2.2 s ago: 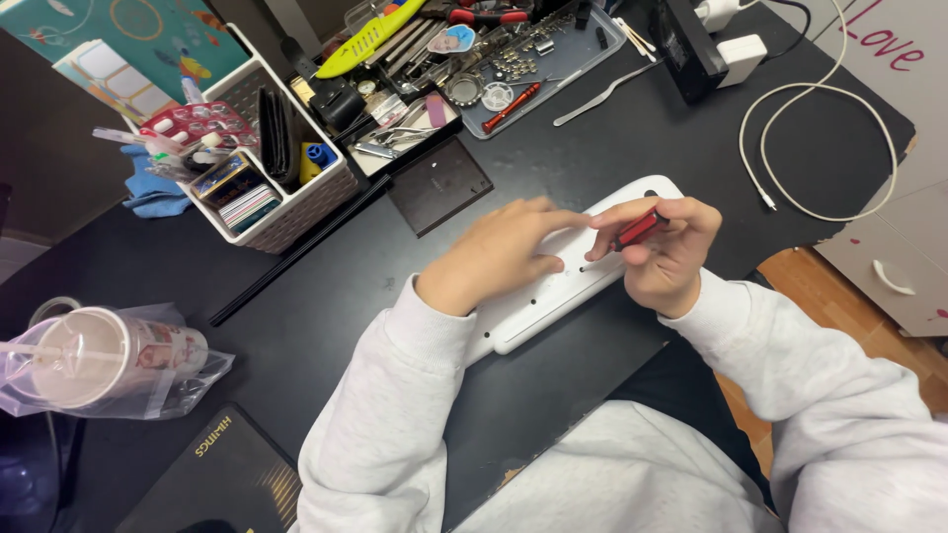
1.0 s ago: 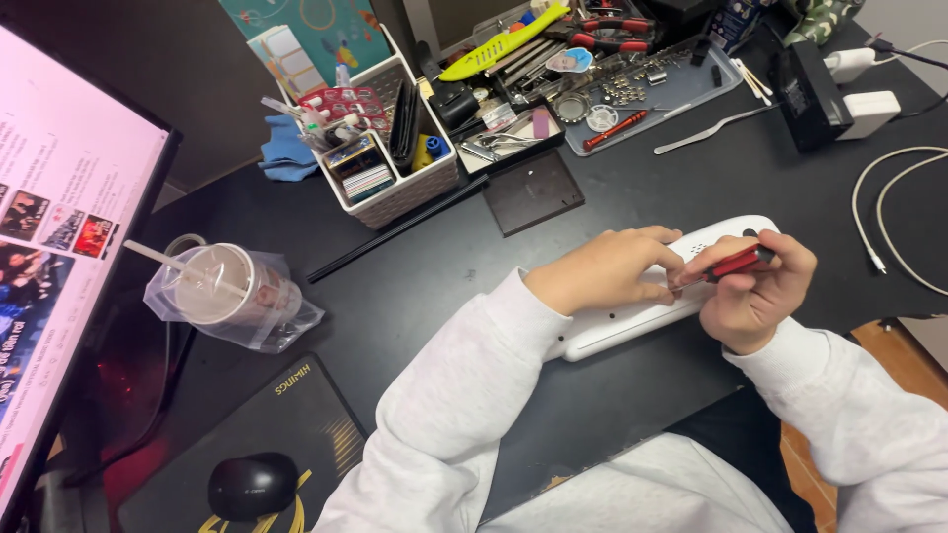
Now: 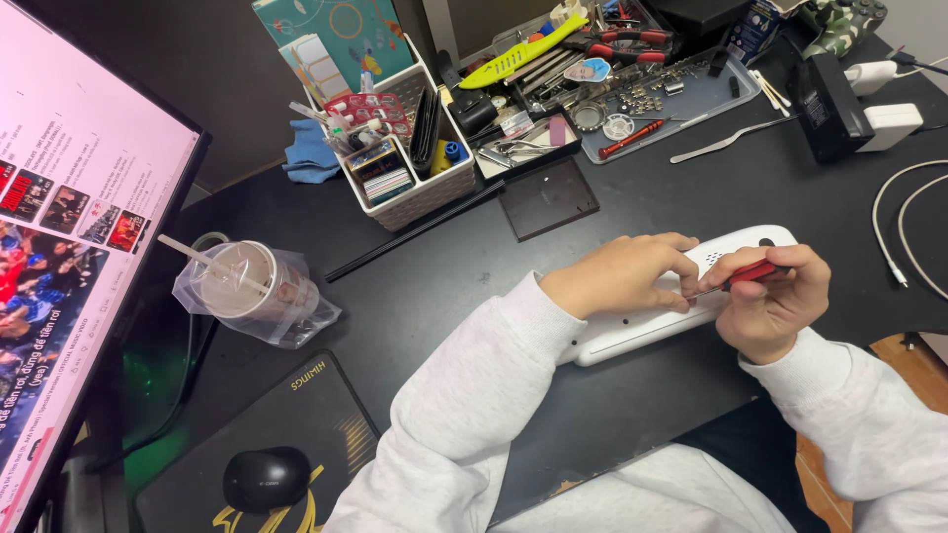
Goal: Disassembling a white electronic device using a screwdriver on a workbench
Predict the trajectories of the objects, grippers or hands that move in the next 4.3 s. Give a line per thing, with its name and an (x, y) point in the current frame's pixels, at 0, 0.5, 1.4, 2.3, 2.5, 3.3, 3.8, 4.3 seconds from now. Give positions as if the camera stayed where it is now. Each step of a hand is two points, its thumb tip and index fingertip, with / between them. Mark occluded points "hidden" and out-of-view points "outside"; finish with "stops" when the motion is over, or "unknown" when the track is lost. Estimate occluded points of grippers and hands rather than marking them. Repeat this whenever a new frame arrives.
right hand: (750, 285)/(769, 255) (737, 286)/(759, 261) (714, 285)/(733, 260) (704, 297)/(724, 284) (705, 297)/(724, 285) (707, 299)/(718, 301) (707, 295)/(721, 274) (703, 287)/(748, 254)

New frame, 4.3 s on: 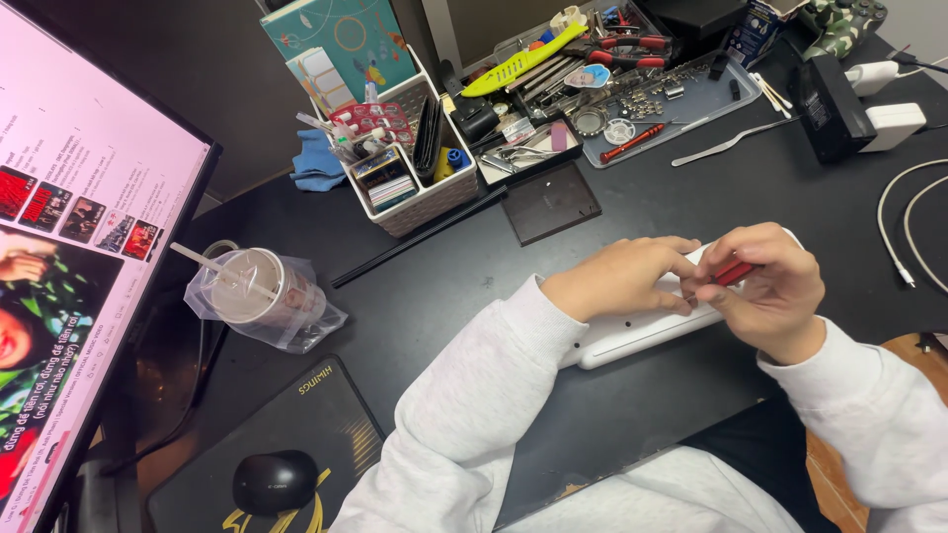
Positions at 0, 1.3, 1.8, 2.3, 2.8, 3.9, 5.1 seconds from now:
right hand: (701, 288)/(745, 255) (734, 277)/(722, 241) (735, 283)/(729, 241) (732, 278)/(727, 248) (708, 292)/(727, 248) (725, 281)/(725, 266) (707, 288)/(734, 273)

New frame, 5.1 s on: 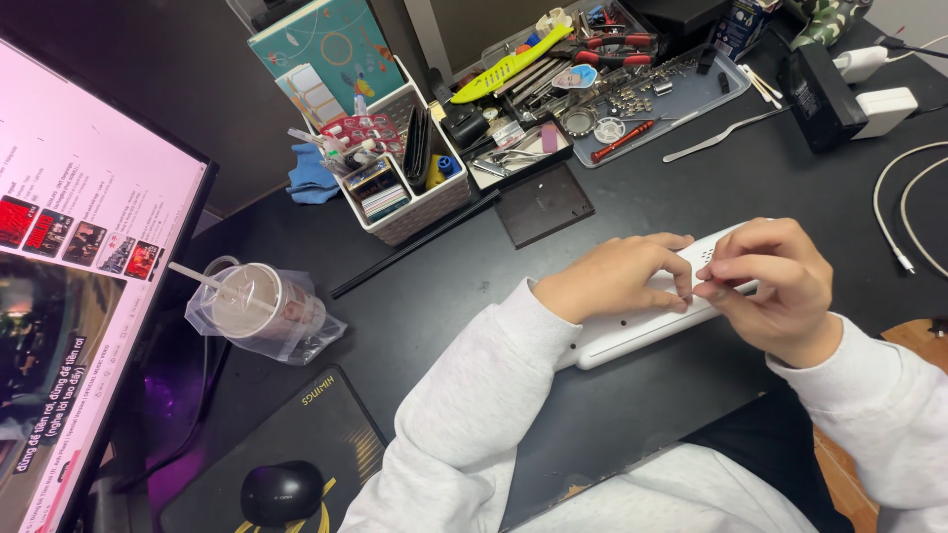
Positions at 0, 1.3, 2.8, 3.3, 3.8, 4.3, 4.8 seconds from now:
red-handled screwdriver with black cap: (726, 277) (709, 272) (716, 276) (711, 266) (713, 260) (715, 268) (716, 274)
left hand: (684, 309)/(681, 307) (682, 307)/(679, 306) (683, 311)/(683, 301) (681, 308)/(682, 308) (685, 307)/(693, 284) (683, 309)/(687, 287) (683, 310)/(683, 301)
right hand: (697, 284)/(723, 268) (703, 279)/(704, 247) (688, 291)/(712, 262) (693, 278)/(709, 225) (712, 271)/(719, 219) (726, 270)/(712, 249) (696, 291)/(718, 258)

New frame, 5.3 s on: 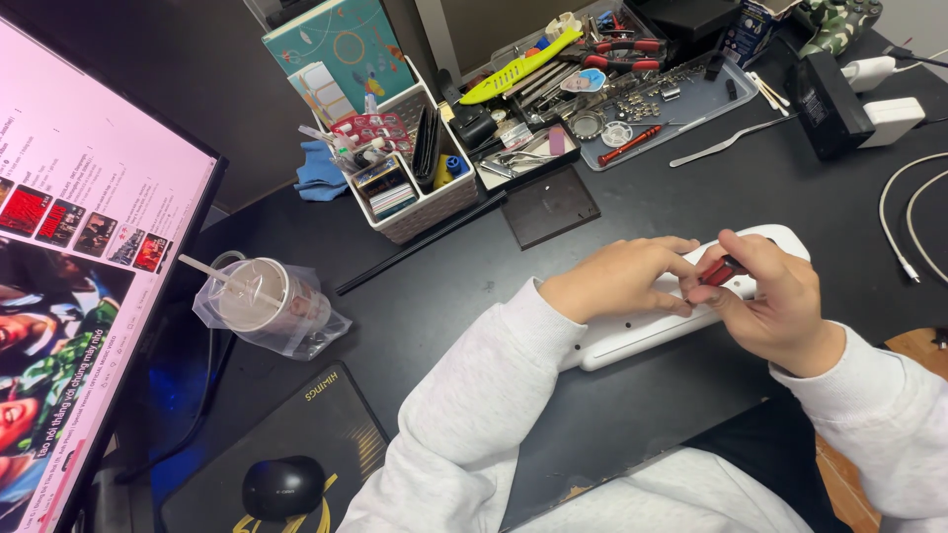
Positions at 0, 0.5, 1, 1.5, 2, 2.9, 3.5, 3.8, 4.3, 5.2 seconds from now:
left hand: (687, 312)/(699, 302) (688, 312)/(685, 299) (688, 312)/(686, 293) (687, 311)/(682, 305) (688, 314)/(697, 284) (686, 315)/(689, 304) (690, 311)/(692, 302) (689, 311)/(688, 296) (690, 312)/(700, 279) (685, 315)/(690, 305)
right hand: (696, 287)/(723, 239) (696, 286)/(727, 235) (716, 276)/(734, 232) (731, 278)/(735, 241) (725, 278)/(722, 254) (698, 291)/(735, 243) (702, 284)/(720, 249) (714, 280)/(725, 244) (725, 282)/(725, 259) (687, 299)/(710, 265)

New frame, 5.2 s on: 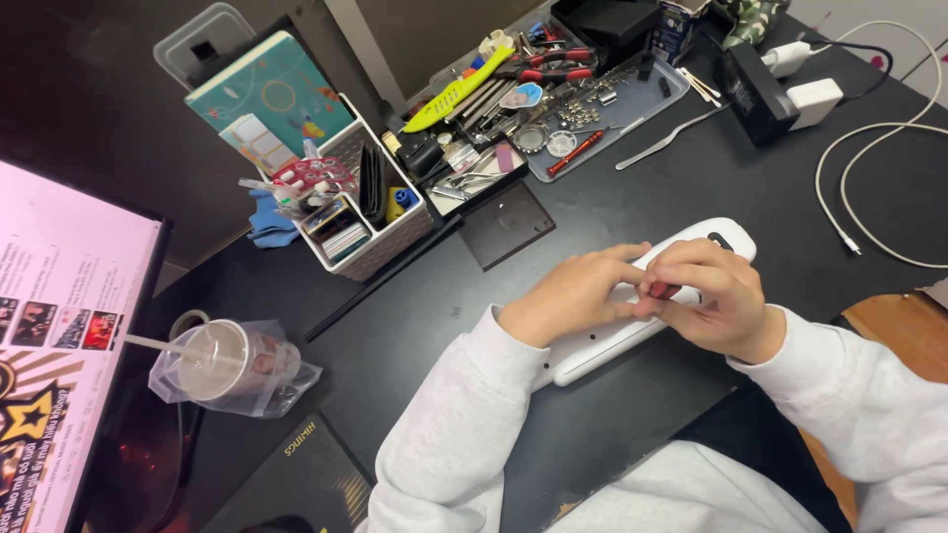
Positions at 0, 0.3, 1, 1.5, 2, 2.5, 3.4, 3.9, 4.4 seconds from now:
red-handled screwdriver with black cap: (661, 290) (654, 282) (665, 273) (667, 278) (667, 278) (668, 258) stops
left hand: (640, 316)/(643, 306) (633, 313)/(643, 301) (645, 316)/(649, 264) (646, 314)/(649, 253) (646, 313)/(639, 311) (649, 311)/(632, 309) stops
right hand: (637, 304)/(650, 271) (636, 297)/(653, 264) (671, 284)/(679, 251) (678, 283)/(671, 265) (650, 292)/(672, 263) (679, 291)/(726, 256) (497, 524)/(489, 520) unknown

